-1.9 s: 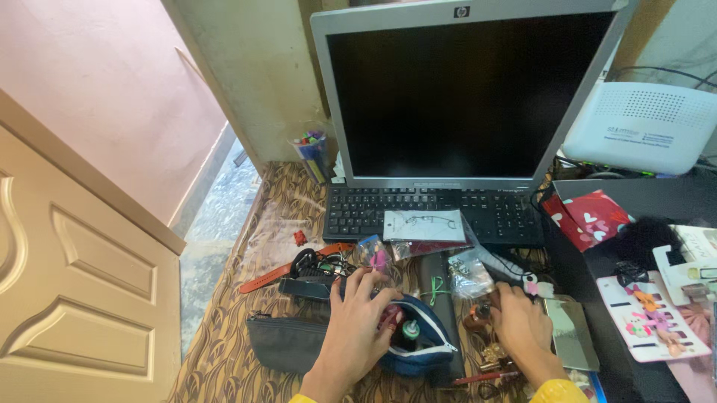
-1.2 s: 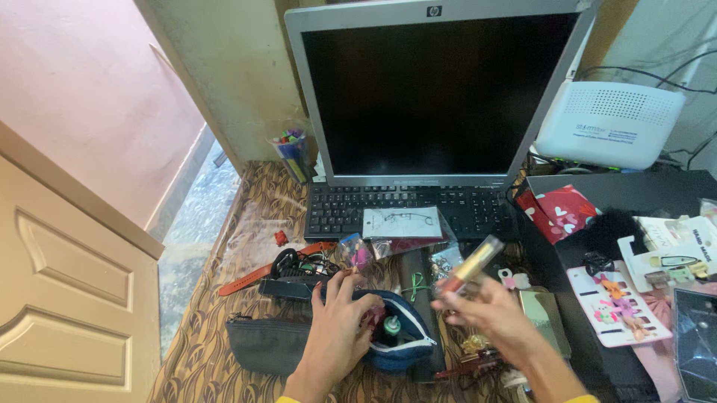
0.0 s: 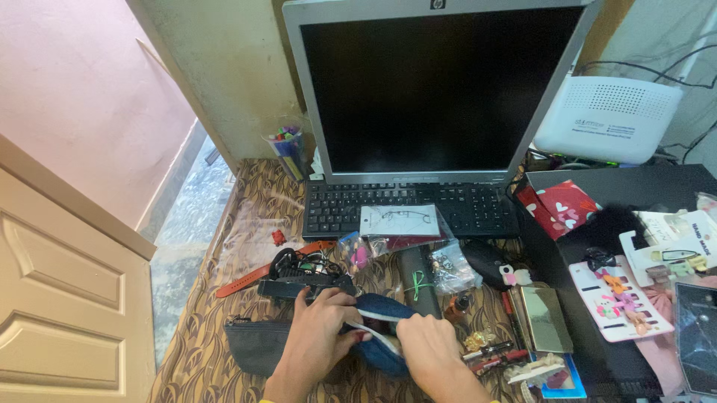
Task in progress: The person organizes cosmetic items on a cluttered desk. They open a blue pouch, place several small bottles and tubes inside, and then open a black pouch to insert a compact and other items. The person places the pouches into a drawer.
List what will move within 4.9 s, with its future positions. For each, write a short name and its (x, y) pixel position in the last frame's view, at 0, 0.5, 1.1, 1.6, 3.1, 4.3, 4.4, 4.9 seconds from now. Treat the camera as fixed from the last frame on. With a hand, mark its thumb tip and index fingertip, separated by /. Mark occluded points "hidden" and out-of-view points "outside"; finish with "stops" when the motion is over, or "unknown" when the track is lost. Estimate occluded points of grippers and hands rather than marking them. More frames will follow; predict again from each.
blue zippered pouch: (379, 334) (389, 329) (398, 331) (381, 319) (390, 330) (381, 326) (381, 326) (390, 309)
small orange bottle: (457, 309) (456, 307) (464, 288) (430, 285) (403, 299) (395, 327) (398, 326) hidden
left hand: (365, 338)/(361, 323) (357, 317)/(353, 313) (394, 316)/(386, 301) (400, 279)/(425, 303) (375, 316)/(373, 309) (369, 346)/(369, 302) (353, 349)/(358, 302) (343, 317)/(345, 301)
right hand: (411, 340)/(410, 342) (461, 299)/(450, 284) (483, 257)/(477, 268) (459, 247)/(437, 245) (404, 281)/(394, 282) (398, 327)/(406, 317) (411, 340)/(421, 329) (440, 321)/(435, 303)

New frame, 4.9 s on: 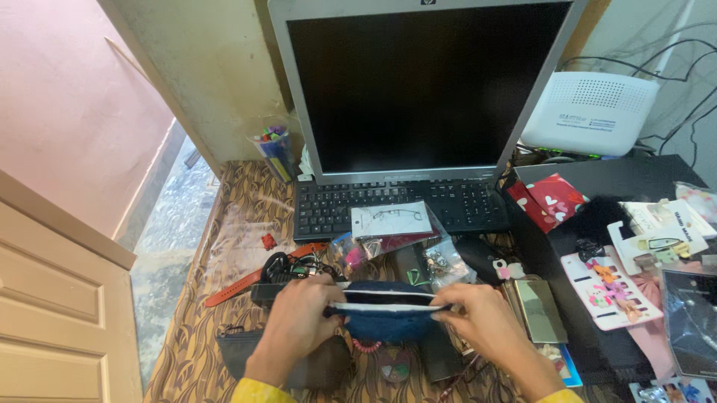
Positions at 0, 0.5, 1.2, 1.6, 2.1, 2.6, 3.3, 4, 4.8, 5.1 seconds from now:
blue zippered pouch: (387, 312) (388, 318) (386, 318) (375, 323) (372, 320) (371, 323) (389, 324) (393, 324) (370, 322) (370, 322)
dark red lip pencil: (459, 376) (463, 374) (496, 269) (386, 313) (366, 315) (368, 327) hidden hidden hidden hidden
slim silver cosmetic tube: (490, 348) (490, 348) (490, 348) (490, 348) (490, 348) (490, 348) (490, 348) (429, 338) (370, 328) hidden
left hand: (339, 323)/(341, 306) (360, 317)/(354, 318) (343, 351)/(360, 326) (347, 348)/(361, 325) (336, 339)/(345, 320) (325, 325)/(335, 324) (347, 323)/(347, 316) (358, 329)/(366, 314) (345, 329)/(356, 306) (348, 334)/(363, 311)
right hand: (438, 322)/(432, 304) (478, 367)/(467, 344) (484, 300)/(486, 293) (388, 311)/(385, 304) (408, 330)/(399, 317) (399, 326)/(399, 331) (470, 338)/(470, 331) (480, 313)/(482, 307) (385, 321)/(383, 308) (384, 322)/(387, 309)

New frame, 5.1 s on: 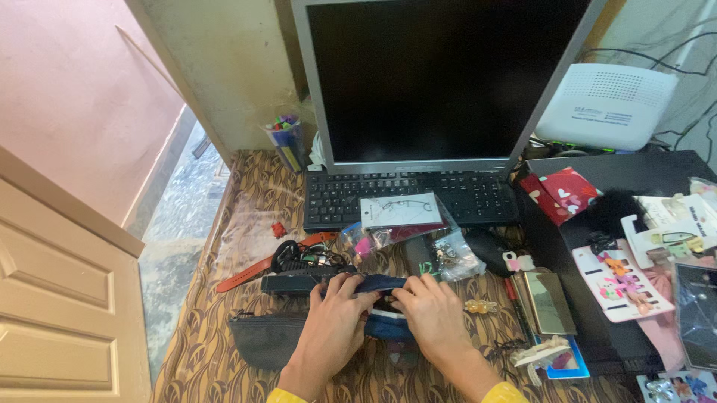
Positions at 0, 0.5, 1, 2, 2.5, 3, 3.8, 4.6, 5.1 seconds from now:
blue zippered pouch: (382, 307) (405, 311) (406, 310) (392, 309) (379, 307) (387, 306) (385, 306) (374, 304) (406, 306)
black eyeliner with red cap: (515, 302) (515, 302) (519, 294) (425, 277) (381, 297) hidden hidden hidden hidden
left hand: (361, 318)/(376, 295) (386, 325)/(399, 298) (393, 322)/(403, 298) (378, 315)/(382, 289) (361, 320)/(363, 299) (335, 310)/(344, 293) (455, 316)/(457, 313) (438, 301)/(434, 298) (398, 300)/(394, 293)
right hand: (397, 306)/(399, 294) (491, 299)/(498, 282) (500, 325)/(521, 301) (420, 279)/(414, 276) (396, 308)/(393, 299) (410, 306)/(422, 290) (466, 320)/(460, 306) (446, 308)/(448, 298) (455, 308)/(458, 301)

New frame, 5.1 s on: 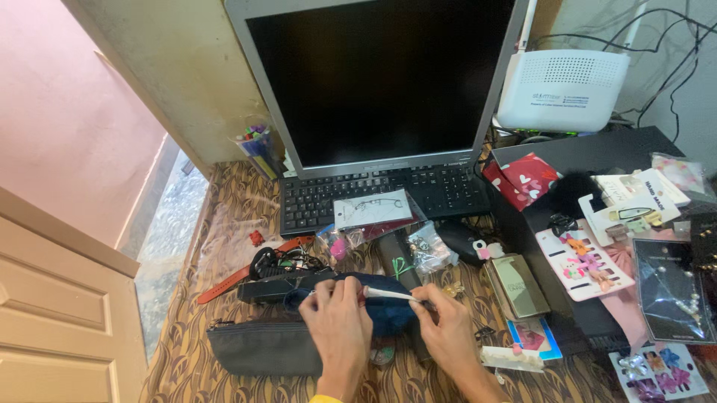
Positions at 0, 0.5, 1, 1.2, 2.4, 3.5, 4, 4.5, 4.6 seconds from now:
blue zippered pouch: (367, 303) (360, 303) (312, 235) (252, 222) (201, 265) stops
black zippered pouch: (269, 348) (269, 348) (269, 348) (269, 348) (245, 340) (376, 294) (380, 301) (389, 299) (394, 299)
left hand: (359, 298)/(355, 292) (309, 281)/(302, 283) (242, 225)/(239, 217) (180, 206)/(178, 204) (223, 346)/(216, 309) (377, 301)/(349, 263) (371, 297)/(359, 281) (357, 297)/(359, 281) (347, 305)/(355, 284)
right hand: (415, 302)/(418, 295) (412, 302)/(415, 295) (368, 222)/(371, 217) (298, 200)/(302, 196) (298, 340)/(298, 307) (367, 272)/(375, 272) (385, 273)/(408, 258) (426, 271)/(449, 260) (437, 272)/(461, 258)

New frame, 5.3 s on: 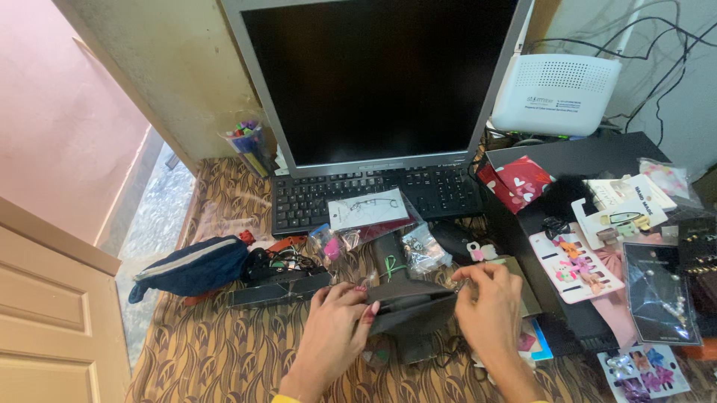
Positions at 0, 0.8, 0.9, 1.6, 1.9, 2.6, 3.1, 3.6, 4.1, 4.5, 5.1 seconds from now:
black zippered pouch: (411, 309) (396, 309) (393, 308) (391, 312) (388, 311) (370, 334) (409, 367) (353, 356) (373, 354) (358, 358) (376, 353)
white cosmetic tube: hidden (399, 300) (394, 296) (391, 296) (388, 296) (378, 334) (415, 361) (351, 343) (379, 341) (354, 342) (358, 338)
gold rectangular compact: (522, 287) (522, 287) (522, 287) (522, 287) (522, 287) (522, 287) (522, 287) (522, 287) (522, 287) (522, 287) (503, 277)
left hand: (374, 311)/(370, 314) (371, 334)/(367, 271) (361, 337)/(367, 273) (378, 307)/(372, 283) (370, 314)/(370, 285) (320, 336)/(349, 299) (367, 374)/(376, 357) (318, 365)/(317, 339) (334, 374)/(344, 344) (320, 374)/(329, 344) (346, 359)/(352, 327)
right hand: (466, 290)/(457, 277) (431, 315)/(418, 290) (425, 310)/(417, 292) (407, 303)/(405, 292) (401, 305)/(404, 290) (399, 342)/(396, 320) (429, 368)/(424, 341) (378, 339)/(374, 332) (405, 343)/(393, 321) (373, 355)/(377, 333) (490, 292)/(512, 259)

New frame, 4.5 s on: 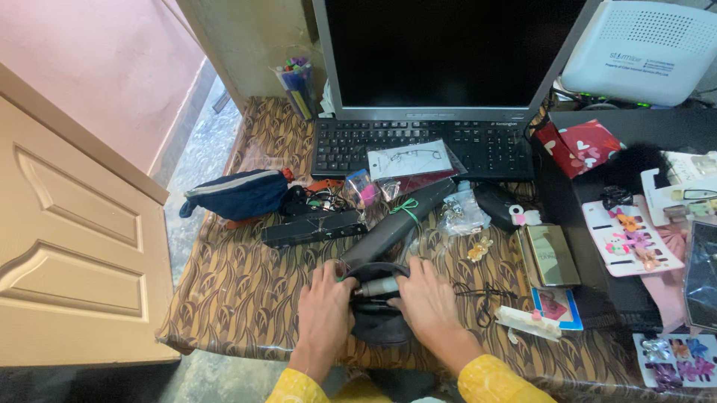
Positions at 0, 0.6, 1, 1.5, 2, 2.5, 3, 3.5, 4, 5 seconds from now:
black zippered pouch: (380, 303) (399, 300) (399, 297) (401, 297) (403, 295) (396, 298) (399, 301) (399, 301) (392, 301) (370, 301)
white cosmetic tube: (378, 288) (383, 283) (381, 282) (382, 282) (382, 306) (379, 305) (378, 305) (377, 306) (383, 302) hidden
clear eyeshadow palette: hidden hidden hidden hidden (523, 259) (418, 246) (417, 231) (395, 230) (379, 264) (369, 285)
gold rectangular compact: (551, 255) (542, 248) (538, 250) (530, 247) (531, 251) (434, 242) (451, 231) (448, 265) stops
small card with pink hair clip: (524, 216) (524, 216) (524, 216) (524, 216) (517, 215) hidden hidden hidden (488, 254) (488, 254)
left hand: (343, 311)/(354, 286) (369, 300)/(378, 272) (366, 298)/(372, 275) (373, 308)/(370, 282) (370, 311)/(376, 288) (377, 297)/(375, 284) (406, 259)/(397, 256) (381, 264)/(379, 254) (369, 303)/(367, 292) (352, 295)/(358, 281)
right hand: (395, 303)/(401, 283) (524, 261)/(555, 231) (516, 258)/(546, 229) (503, 259)/(538, 235) (503, 260)/(535, 259) (416, 239)/(426, 232) (433, 223)/(445, 220) (446, 217)/(452, 207) (389, 272)/(385, 251) (366, 287)/(364, 275)

